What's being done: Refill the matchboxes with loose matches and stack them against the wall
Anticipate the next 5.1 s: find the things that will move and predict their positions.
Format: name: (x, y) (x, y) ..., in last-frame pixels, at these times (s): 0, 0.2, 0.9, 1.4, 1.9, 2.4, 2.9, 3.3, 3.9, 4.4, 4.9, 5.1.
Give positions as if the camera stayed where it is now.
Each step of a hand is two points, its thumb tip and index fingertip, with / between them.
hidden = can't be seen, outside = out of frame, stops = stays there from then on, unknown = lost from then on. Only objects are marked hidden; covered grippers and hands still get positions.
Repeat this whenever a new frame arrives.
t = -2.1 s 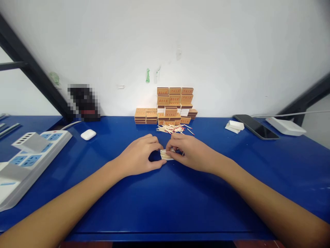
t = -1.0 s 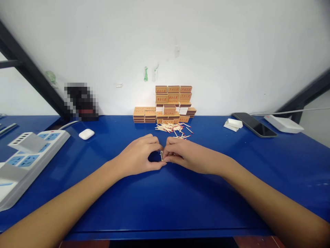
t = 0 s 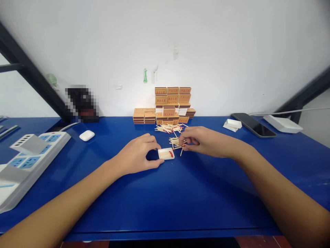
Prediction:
red-tipped match: hidden hidden hidden hidden hidden hidden hidden hidden (180, 150) (181, 150) (167, 153) (167, 156)
right hand: (184, 148)/(184, 149) (183, 152)/(184, 154) (179, 140)/(179, 143) (182, 149)/(182, 151) (169, 154)/(168, 155) (170, 145)/(178, 146) (169, 150)/(171, 152) (182, 146)/(185, 147) (181, 149)/(187, 151) (182, 149)/(188, 153) (173, 150)/(174, 155) (169, 154)/(170, 158)

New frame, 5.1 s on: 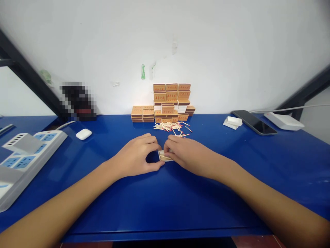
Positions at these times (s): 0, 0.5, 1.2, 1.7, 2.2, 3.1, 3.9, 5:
red-tipped match: hidden hidden hidden (181, 146) (181, 146) (181, 146) (176, 146) (167, 155)
right hand: (168, 152)/(169, 156) (169, 152)/(169, 156) (170, 152)/(173, 157) (187, 138)/(189, 140) (190, 143)/(192, 143) (185, 144)/(188, 145) (181, 150)/(184, 150) (171, 154)/(174, 159)

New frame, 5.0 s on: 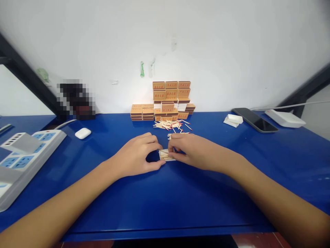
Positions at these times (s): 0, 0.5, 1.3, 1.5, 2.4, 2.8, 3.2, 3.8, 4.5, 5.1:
red-tipped match: hidden hidden (182, 149) (182, 149) (168, 155) hidden hidden hidden hidden hidden
small bunch of matches: hidden hidden hidden (174, 137) (174, 137) (174, 137) (174, 137) (179, 141) stops
right hand: (171, 153)/(174, 157) (166, 152)/(170, 154) (175, 141)/(177, 146) (182, 138)/(187, 141) (170, 156)/(173, 158) (182, 134)/(184, 136) (176, 141)/(172, 137) (179, 142)/(183, 141) (180, 140)/(186, 143) (166, 154)/(170, 154)

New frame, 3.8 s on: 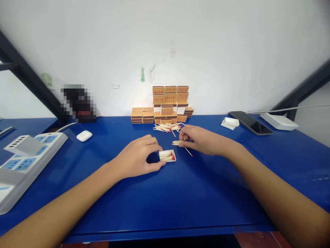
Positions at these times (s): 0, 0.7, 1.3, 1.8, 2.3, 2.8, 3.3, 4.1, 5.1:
left hand: (164, 162)/(164, 155) (163, 161)/(163, 154) (165, 162)/(163, 155) (164, 162)/(164, 155) (163, 156)/(166, 154) (161, 153)/(165, 153) (160, 152)/(160, 154) (160, 152)/(161, 154) (164, 160)/(167, 156)
right hand: (178, 144)/(183, 143) (180, 142)/(185, 145) (166, 156)/(170, 156) (178, 150)/(181, 150) (175, 152)/(177, 156) (174, 154)/(174, 156) (173, 152)/(172, 157) (171, 153)/(172, 156) (177, 147)/(179, 151)

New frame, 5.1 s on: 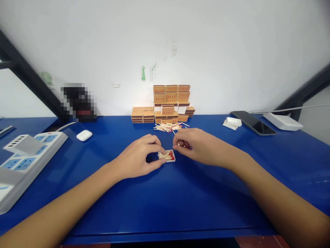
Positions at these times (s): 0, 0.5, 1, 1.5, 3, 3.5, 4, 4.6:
white matchbox tray: (167, 156) (166, 156) (167, 156) (167, 156) (165, 147) (165, 146) (162, 147) (163, 151)
red-tipped match: hidden (190, 152) (188, 152) hidden (162, 180) (162, 180) (162, 180) hidden
left hand: (165, 160)/(168, 156) (166, 161)/(168, 152) (166, 163)/(167, 157) (166, 164)/(170, 151) (164, 154)/(166, 139) (164, 154)/(166, 139) (161, 153)/(163, 139) (163, 157)/(165, 138)
right hand: (178, 147)/(180, 151) (186, 140)/(194, 143) (191, 152)/(195, 155) (175, 151)/(177, 154) unknown

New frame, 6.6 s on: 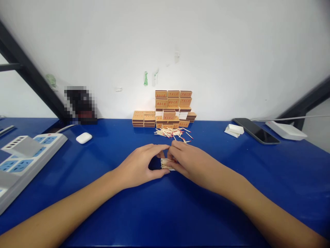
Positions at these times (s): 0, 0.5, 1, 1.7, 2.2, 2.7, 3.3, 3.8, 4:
red-tipped match: hidden hidden hidden hidden hidden hidden (183, 154) (181, 152) (175, 150)
left hand: (168, 170)/(172, 151) (167, 170)/(172, 149) (168, 170)/(172, 149) (166, 169)/(171, 145) (165, 171)/(169, 146) (165, 171)/(169, 156) (164, 165)/(168, 146) stops
right hand: (168, 161)/(172, 162) (174, 161)/(174, 163) (173, 159)/(172, 160) (178, 157)/(182, 162) (175, 159)/(176, 162) (167, 163)/(169, 164) (185, 146)/(189, 148) (182, 150)/(186, 154) (177, 150)/(179, 155)

